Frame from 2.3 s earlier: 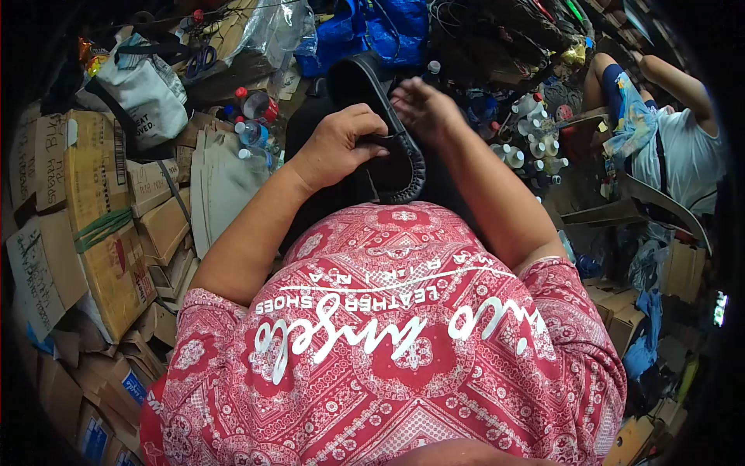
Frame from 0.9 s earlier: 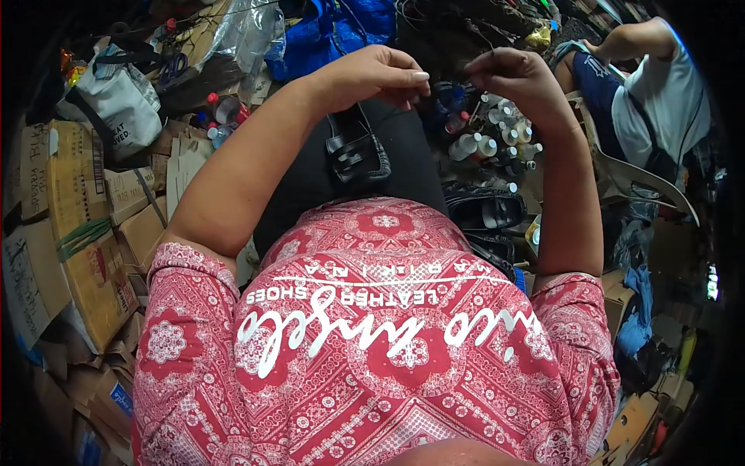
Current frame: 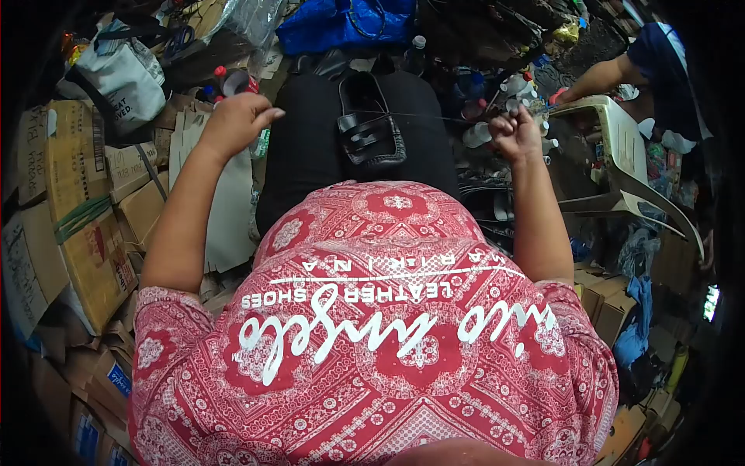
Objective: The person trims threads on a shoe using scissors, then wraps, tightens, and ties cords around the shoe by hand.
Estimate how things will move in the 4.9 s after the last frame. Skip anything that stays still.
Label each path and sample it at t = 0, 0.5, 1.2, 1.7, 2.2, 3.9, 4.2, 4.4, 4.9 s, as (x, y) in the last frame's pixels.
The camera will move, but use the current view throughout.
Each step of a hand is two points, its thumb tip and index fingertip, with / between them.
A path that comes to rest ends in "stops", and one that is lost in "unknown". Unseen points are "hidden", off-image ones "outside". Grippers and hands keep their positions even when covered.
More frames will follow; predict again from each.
black leather loafer upper: (369, 120) (369, 120) (369, 120) (369, 120) (369, 120) (369, 120) (369, 120) (369, 120) (350, 128)
black stitching thread: (431, 118) (451, 126) (445, 99) (457, 44) outside hidden hidden (300, 132) (355, 110)
left hand: (278, 104)/(264, 107) (218, 65)/(236, 57) (455, 43)/(454, 79) (427, 53)/(432, 60) outside (380, 42)/(372, 21) (191, 59)/(223, 47) (176, 171)/(188, 160) (333, 124)/(321, 103)
right hand: (521, 101)/(518, 112) (554, 86)/(540, 76) (546, 17)/(499, 21) (485, 44)/(480, 38) (450, 3)/outside outside (459, 3)/outside (400, 118)/(415, 116) (359, 132)/(377, 114)

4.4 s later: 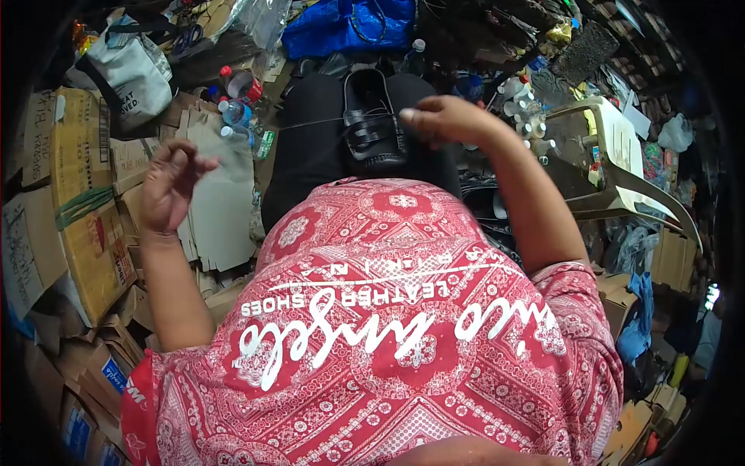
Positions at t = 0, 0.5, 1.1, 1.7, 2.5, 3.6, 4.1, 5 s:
black leather loafer upper: (372, 119) (352, 122) (257, 108) (249, 106) (251, 96) (257, 97) (252, 95) hidden
blue-handled scissors: (184, 42) (184, 42) (184, 42) (184, 42) outside (431, 113) (323, 125) (299, 121)
black stitching thread: (305, 122) (359, 102) (269, 123) (258, 108) (268, 110) (272, 105) (263, 102) hidden
left hand: (183, 155)/(195, 145) (338, 114)/(326, 95) (266, 135)/(259, 138) (253, 130)/(250, 128) (255, 125)/(248, 120) (263, 117)/(258, 116) (255, 115)/(250, 117) unknown
right hand: (401, 110)/(415, 112) (362, 123)/(379, 108) (287, 123)/(302, 107) (184, 52)/(176, 39) outside (439, 138)/(446, 123) (331, 131)/(332, 144) (294, 129)/(308, 141)

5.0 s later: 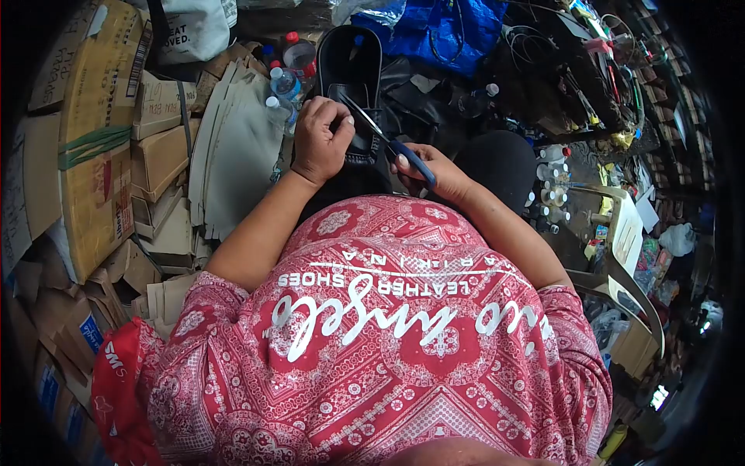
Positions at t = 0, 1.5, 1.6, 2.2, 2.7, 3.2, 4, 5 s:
black leather loafer upper: hidden (421, 116) (421, 115) (431, 97) (452, 134) (435, 89) (423, 131) (457, 120)
blue-handled scissors: (389, 142) (451, 89) (453, 90) (481, 87) (498, 95) (530, 116) (520, 109) (504, 100)
right hand: (394, 160)/(393, 168) (435, 118)/(444, 112) (436, 120)/(446, 114) (449, 111)/(457, 103) (467, 127)/(469, 103) (498, 129)/(502, 114) (476, 126)/(487, 111) (473, 119)/(486, 108)

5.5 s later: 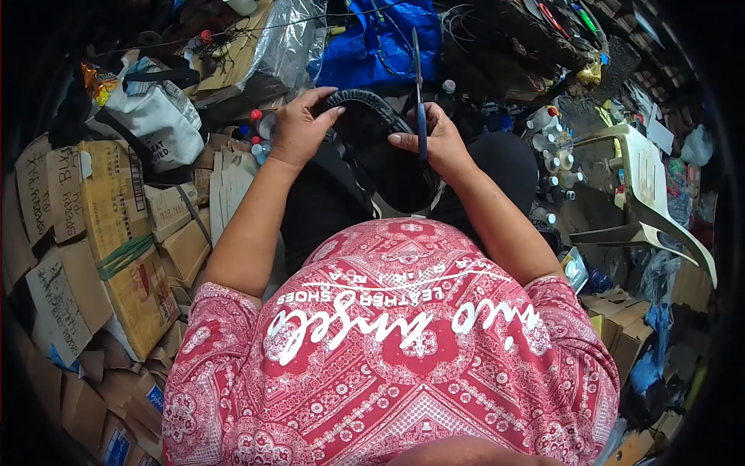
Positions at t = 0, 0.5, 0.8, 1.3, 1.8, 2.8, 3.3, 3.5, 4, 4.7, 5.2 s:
black leather loafer upper: (382, 148) (388, 155) (389, 155) (390, 155) (391, 140) (369, 131) (363, 144) (362, 149) (387, 115) (585, 257) (524, 240)
blue-handled scissors: (419, 100) (426, 110) (425, 115) (426, 114) (437, 107) (226, 76) (205, 79) (202, 78) (212, 70) hidden hidden
left hand: (340, 110)/(335, 91) (343, 108)/(345, 97) (342, 103)/(348, 97) (344, 99)/(349, 94) (367, 126)/(369, 127) (357, 122)/(343, 119) (353, 119)/(344, 124) (354, 120)/(346, 123) (366, 104)/(372, 102) (398, 99)/(407, 112) (362, 103)/(372, 113)
right hand: (390, 137)/(408, 115) (406, 128)/(403, 131) (407, 129)/(398, 136) (409, 128)/(398, 136) (416, 121)/(407, 126) (254, 76)/(255, 62) (224, 79)/(227, 65) (220, 78)/(221, 66) (379, 75)/(401, 61) (603, 247)/(602, 239) (518, 250)/(526, 255)

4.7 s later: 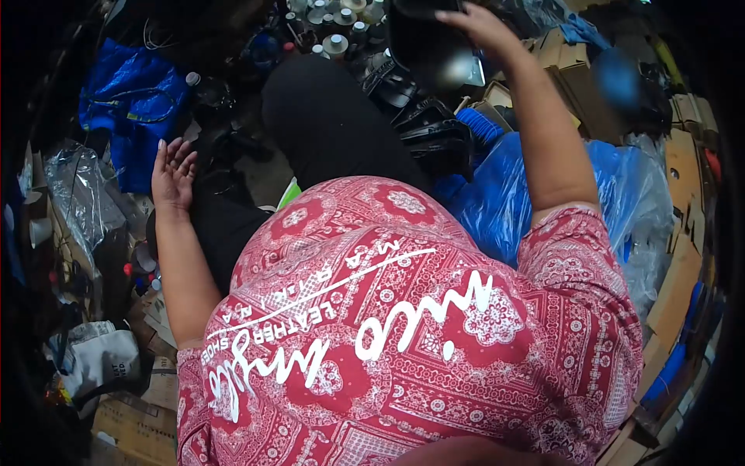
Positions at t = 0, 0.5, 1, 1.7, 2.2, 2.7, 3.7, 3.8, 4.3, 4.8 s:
black leather loafer upper: (433, 41) (385, 89) (376, 84) (370, 87) (377, 93) stops
left hand: (160, 144)/(179, 139) (147, 180)/(164, 173) (139, 205)/(153, 193) (139, 203)/(152, 192) stops
right hand: (436, 15)/(431, 11) (389, 101)/(402, 97) (383, 98)/(390, 99) (393, 52)/(400, 46) (400, 59)/(407, 55) stops

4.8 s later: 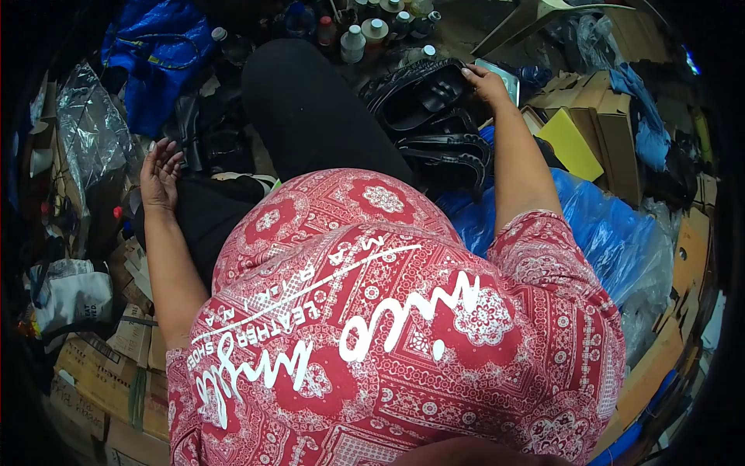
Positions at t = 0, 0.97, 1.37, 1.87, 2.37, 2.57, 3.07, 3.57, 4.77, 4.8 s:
right hand: (460, 70)/(463, 66) (463, 71)/(463, 66) (463, 71)/(464, 66) (467, 68)/(473, 59) (478, 51)/(477, 52) (485, 49)/(476, 53) (472, 51)/(468, 56) (465, 57)/(467, 57) (460, 73)/(461, 66) (460, 73)/(462, 66)

